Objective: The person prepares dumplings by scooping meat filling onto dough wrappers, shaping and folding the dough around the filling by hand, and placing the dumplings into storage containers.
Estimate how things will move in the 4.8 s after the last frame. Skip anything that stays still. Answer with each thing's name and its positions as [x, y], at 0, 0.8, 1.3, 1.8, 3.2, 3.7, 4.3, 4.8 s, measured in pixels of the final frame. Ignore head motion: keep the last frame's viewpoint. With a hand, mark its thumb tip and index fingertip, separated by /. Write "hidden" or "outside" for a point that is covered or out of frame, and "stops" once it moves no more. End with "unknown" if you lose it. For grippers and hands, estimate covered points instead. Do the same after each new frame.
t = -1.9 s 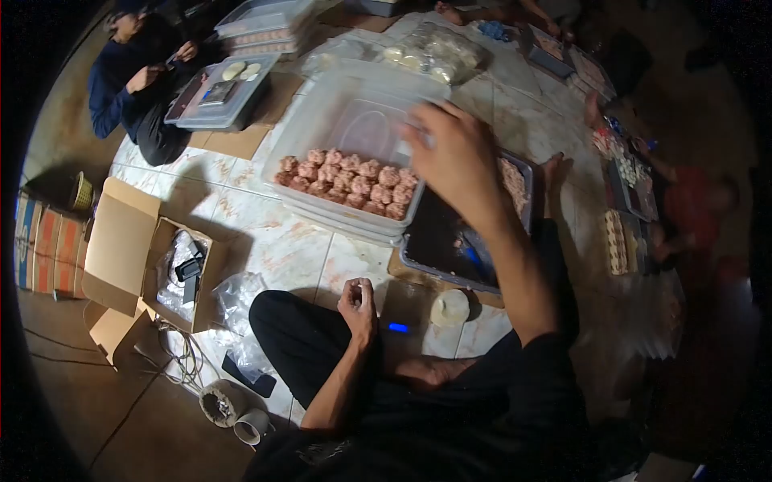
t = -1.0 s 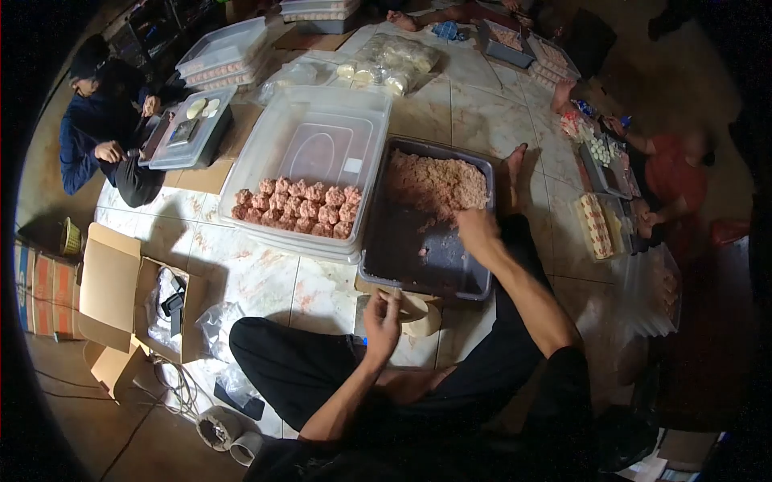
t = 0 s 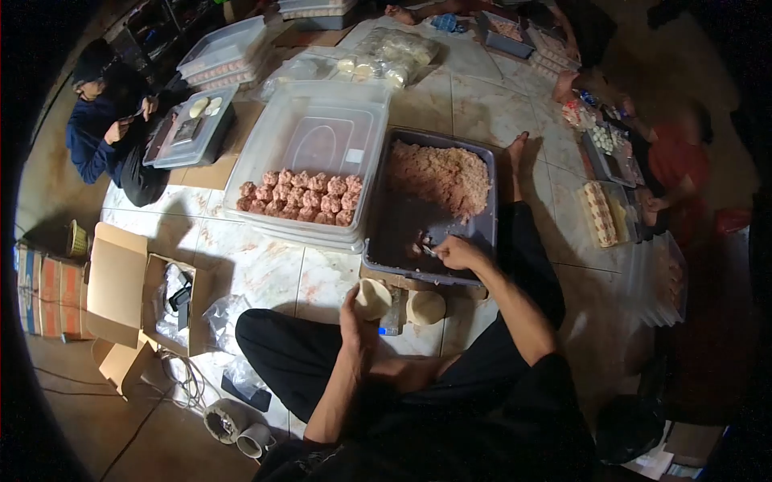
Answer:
metal fork with blue handle: [432, 249] [440, 240] [407, 240] [396, 291] [405, 194] [408, 286] [399, 303] [410, 302]
dumpling (round wrapper with meat filling): [372, 299] [353, 278] [353, 279] [360, 282] [334, 280] [366, 281] [365, 292] [368, 294]
left hand: [353, 287]/[368, 281] [336, 261]/[349, 268] [327, 268]/[359, 258] [320, 276]/[358, 268] [350, 278]/[342, 272] [385, 292]/[376, 275] [394, 300]/[376, 283] [400, 296]/[378, 276]
right hand: [445, 255]/[434, 253] [447, 242]/[444, 240] [415, 242]/[412, 237] [406, 300]/[404, 295] [414, 200]/[417, 202] [418, 281]/[422, 279] [408, 303]/[402, 302] [419, 305]/[414, 304]

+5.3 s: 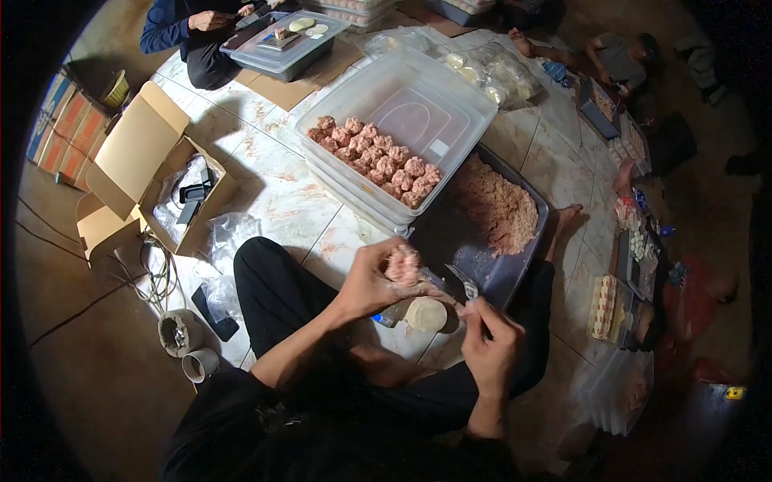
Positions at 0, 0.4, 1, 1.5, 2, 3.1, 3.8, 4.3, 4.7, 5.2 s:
metal fork with blue handle: [470, 293] [469, 307] [429, 304] [442, 296] [438, 308] [469, 314] [496, 281] [518, 271] [499, 279] [460, 296]
dumpling (round wrapper with meat filling): [403, 265] [389, 265] [411, 283] [422, 281] [417, 285] [396, 289] stops
dumpling (round wrapper with meat filling): hidden hidden hidden hidden hidden hidden [373, 302] [374, 290] [399, 297] [441, 267]
left hand: [437, 288]/[411, 270] [425, 285]/[407, 278] [423, 299]/[418, 285] [442, 302]/[432, 284] [442, 309]/[429, 295] [402, 297]/[389, 262] [371, 278]/[387, 277] [371, 272]/[385, 272] [397, 283]/[407, 284] [454, 274]/[455, 263]
right hand: [471, 311]/[470, 308] [477, 315]/[482, 313] [441, 316]/[447, 316] [452, 304]/[455, 309] [451, 319]/[459, 319] [462, 322]/[466, 321] [482, 261]/[482, 263] [501, 251]/[500, 251] [493, 248]/[494, 253] [472, 297]/[468, 291]

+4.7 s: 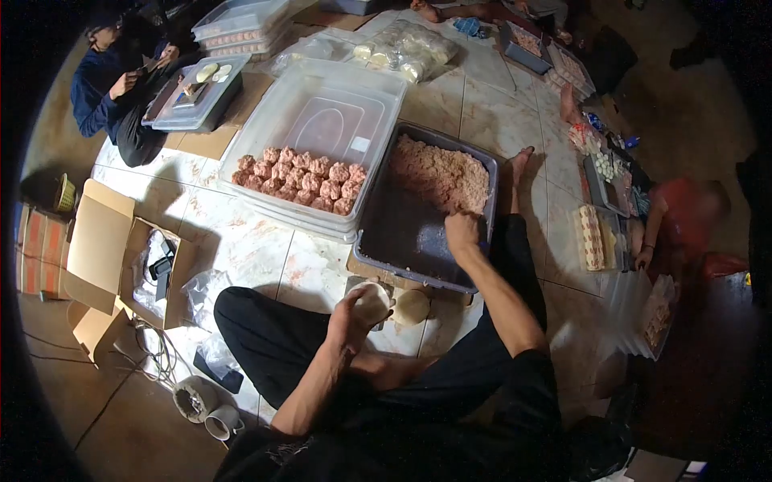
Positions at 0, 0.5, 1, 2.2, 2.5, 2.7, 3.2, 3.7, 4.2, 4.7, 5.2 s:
metal fork with blue handle: [464, 251] [420, 284] hidden [384, 286] [396, 263] [414, 257] [419, 290] [424, 295] [408, 308] [438, 288] [424, 287]
dumpling (round wrapper with meat filling): [369, 301] [391, 261] [342, 267] [363, 288] [373, 286] [375, 292] [379, 290] [360, 281] [372, 283] [351, 279] [376, 285]
left hand: [361, 289]/[373, 286] [406, 264]/[405, 252] [347, 260]/[348, 265] [330, 248]/[380, 269] [342, 250]/[395, 266] [372, 284]/[382, 274] [392, 293]/[376, 274] [401, 295]/[374, 258] [410, 302]/[382, 282] [387, 286]/[361, 275] [382, 290]/[375, 280]
right hand: [452, 221]/[456, 224] [432, 281]/[427, 275] [458, 230]/[457, 229] [398, 290]/[399, 288] [391, 279]/[400, 277] [397, 282]/[407, 285] [425, 288]/[420, 277] [428, 303]/[425, 295] [413, 311]/[412, 308] [442, 298]/[447, 296] [430, 291]/[438, 294]

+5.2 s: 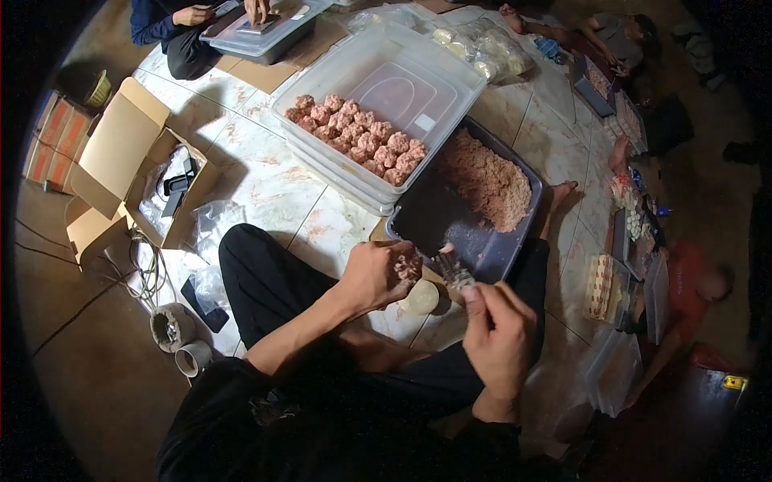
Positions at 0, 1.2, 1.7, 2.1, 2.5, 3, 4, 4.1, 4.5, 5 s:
metal fork with blue handle: [464, 283] [440, 292] [475, 288] [437, 298] [484, 253] [488, 233] [473, 244] [472, 245] [467, 250] [467, 250]
dumpling (round wrapper with meat filling): hidden hidden hidden hidden hidden [373, 267] [443, 207] [415, 169] [333, 74] [320, 94]
dumpling (round wrapper with meat filling): [407, 266] [419, 273] [406, 243] [416, 274] [408, 253] [361, 219] [317, 244] [356, 257] [364, 263] [373, 271]
left hand: [411, 273]/[407, 260] [418, 285]/[417, 267] [437, 260]/[421, 243] [422, 282]/[417, 265] [427, 273]/[416, 255] [391, 233]/[377, 225] [345, 243]/[331, 247] [372, 263]/[356, 261] [373, 275]/[384, 259] [342, 223]/[342, 232]
right hand: [471, 289]/[474, 294] [455, 307]/[457, 302] [478, 298]/[483, 295] [457, 303]/[463, 302] [496, 261]/[498, 263] [491, 230]/[495, 228] [437, 213]/[441, 185] [395, 231]/[384, 207] [316, 48]/[345, 77] [307, 72]/[324, 68]

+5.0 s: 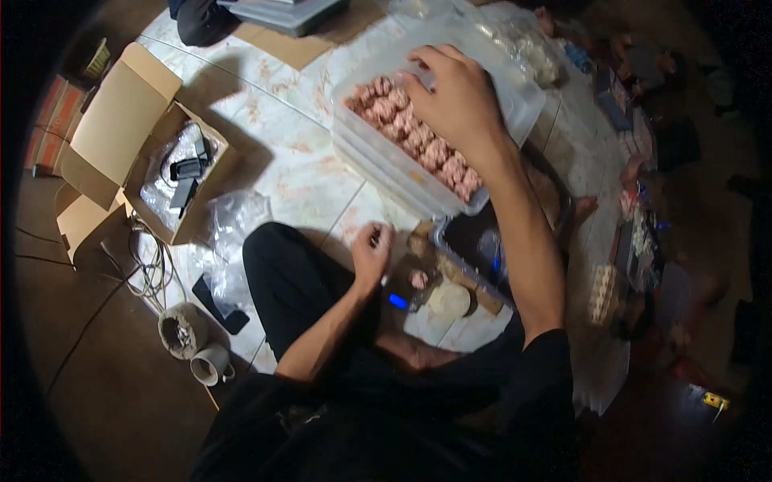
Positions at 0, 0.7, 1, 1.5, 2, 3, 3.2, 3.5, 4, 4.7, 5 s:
metal fork with blue handle: [497, 257] [497, 257] [497, 257] [497, 257] [497, 257] [497, 257] [497, 257] [497, 257] [500, 248] [547, 241] [513, 249]
dumpling (round wrapper with meat filling): [419, 280] [440, 257] [496, 155] [487, 150] stops
dumpling (round wrapper with meat filling): hidden hidden hidden hidden hidden hidden [456, 300] [457, 303] [433, 272] [421, 263] [416, 266]
left hand: [389, 228]/[386, 236] [384, 227]/[381, 236] [387, 224]/[385, 234] [385, 224]/[384, 236] [378, 226]/[379, 230] [395, 237]/[391, 247] [401, 241]/[397, 249] [438, 267]/[440, 279] [441, 271]/[445, 269] [426, 266]/[431, 261] [423, 267]/[429, 262]
right hand: [403, 67]/[417, 64] [442, 264]/[443, 257] [501, 153]/[500, 141] [514, 156]/[510, 129] [544, 417]/[550, 392] [456, 315]/[467, 308] [447, 309]/[455, 309] [464, 310]/[460, 311] [515, 256]/[519, 253] [550, 254]/[547, 255] [528, 254]/[522, 257]

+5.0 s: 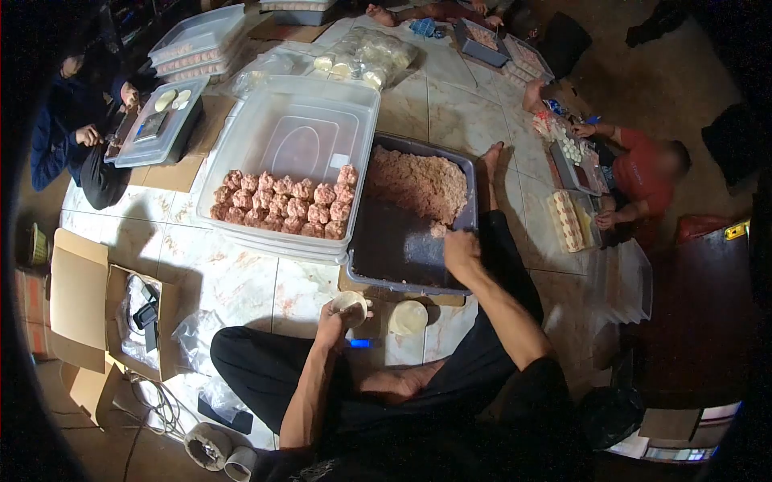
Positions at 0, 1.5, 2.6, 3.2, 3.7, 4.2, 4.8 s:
metal fork with blue handle: [446, 237] [389, 300] [448, 230] [380, 298] [394, 295] [415, 254] [422, 300]
dumpling (round wrapper with meat filling): [350, 307] [354, 298] [360, 274] [360, 300] [349, 296] [382, 300] [388, 301]
left hand: [354, 305]/[360, 298] [319, 284]/[360, 275] [355, 259]/[369, 258] [318, 284]/[370, 278] [311, 280]/[355, 269] [399, 304]/[389, 287] [414, 317]/[391, 290]
right hand: [453, 237]/[450, 242] [405, 317]/[403, 308] [454, 240]/[455, 239] [391, 311]/[391, 306] [404, 308]/[406, 297] [423, 269]/[423, 262] [432, 315]/[426, 306]

